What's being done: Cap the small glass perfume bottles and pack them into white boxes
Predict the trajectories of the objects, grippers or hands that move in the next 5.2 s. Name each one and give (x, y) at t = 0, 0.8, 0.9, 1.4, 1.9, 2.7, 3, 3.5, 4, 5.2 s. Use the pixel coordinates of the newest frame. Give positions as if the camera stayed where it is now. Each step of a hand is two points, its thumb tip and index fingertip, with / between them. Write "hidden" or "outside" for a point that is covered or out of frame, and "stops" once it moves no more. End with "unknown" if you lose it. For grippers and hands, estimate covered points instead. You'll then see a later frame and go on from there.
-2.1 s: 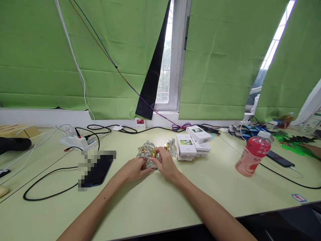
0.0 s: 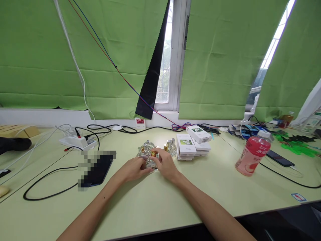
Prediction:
right hand: (152, 157)/(150, 152) (154, 155)/(149, 151) (154, 155)/(148, 151) (153, 155)/(149, 152) (152, 158)/(148, 153) (151, 158)/(150, 155) (149, 157)/(153, 155) (148, 155)/(155, 157) (152, 158)/(149, 151) (149, 157)/(152, 156)

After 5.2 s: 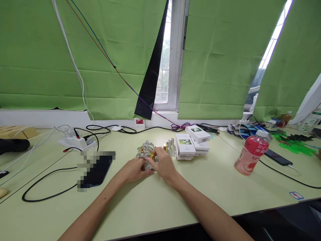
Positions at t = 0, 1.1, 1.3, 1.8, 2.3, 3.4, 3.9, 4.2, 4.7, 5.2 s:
small glass perfume bottle with gold cap: (149, 164) (156, 164) (158, 163) (160, 161) (162, 161) stops
left hand: (153, 170)/(143, 171) (156, 168)/(146, 175) (159, 167)/(150, 173) (160, 166)/(155, 171) (160, 164)/(157, 164) (158, 164)/(159, 163) (140, 151)/(139, 148) (142, 156)/(139, 149) (145, 158)/(141, 151) (146, 157)/(143, 153)
right hand: (148, 158)/(152, 156) (158, 150)/(159, 157) (160, 150)/(161, 156) (163, 148)/(165, 154) (164, 150)/(165, 153) (164, 146)/(163, 149) (159, 146)/(155, 145) (158, 148)/(155, 147) stops

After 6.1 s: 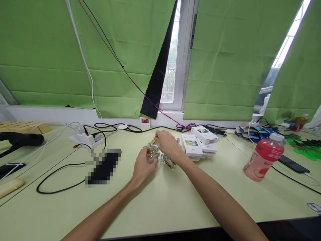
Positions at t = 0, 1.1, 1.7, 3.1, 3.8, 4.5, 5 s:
gold perfume bottle cap: (155, 142) (150, 142) (153, 144) (153, 147) stops
right hand: (156, 138)/(157, 139) (151, 137)/(150, 141) (152, 138)/(154, 142) (150, 149)/(153, 151) (153, 150)/(148, 151) (150, 150)/(154, 153) (149, 152)/(153, 153)

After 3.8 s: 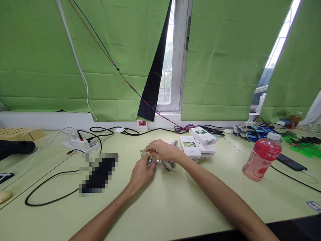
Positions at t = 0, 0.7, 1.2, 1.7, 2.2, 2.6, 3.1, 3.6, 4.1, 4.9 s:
left hand: (155, 161)/(155, 158) (154, 161)/(152, 162) (154, 161)/(153, 164) (155, 162)/(153, 159) (155, 162)/(153, 162) (155, 162)/(153, 162) (156, 161)/(153, 161) (155, 162)/(154, 160) (155, 162)/(154, 160) (156, 161)/(154, 165)
right hand: (151, 153)/(146, 155) (148, 154)/(152, 157) (146, 156)/(151, 157) (151, 153)/(148, 155) (150, 154)/(152, 156) (148, 154)/(152, 156) (149, 154)/(153, 156) (151, 154)/(148, 156) (151, 155)/(149, 155) (148, 155)/(152, 155)

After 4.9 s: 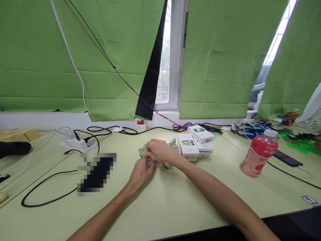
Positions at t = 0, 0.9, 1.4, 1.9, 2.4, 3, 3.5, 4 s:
gold perfume bottle cap: (148, 150) (149, 150) (149, 150) hidden hidden (149, 155) (149, 156) (154, 158)
left hand: (154, 160)/(152, 163) (154, 160)/(152, 162) (154, 161)/(153, 161) (154, 161)/(152, 162) (155, 160)/(153, 161) (153, 161)/(151, 161) (154, 164)/(153, 156) (162, 165)/(157, 160)
right hand: (146, 154)/(150, 153) (148, 153)/(151, 156) (146, 153)/(151, 155) (145, 152)/(151, 154) (142, 153)/(151, 153) (146, 145)/(154, 148) (157, 151)/(158, 147) (163, 154)/(160, 151)

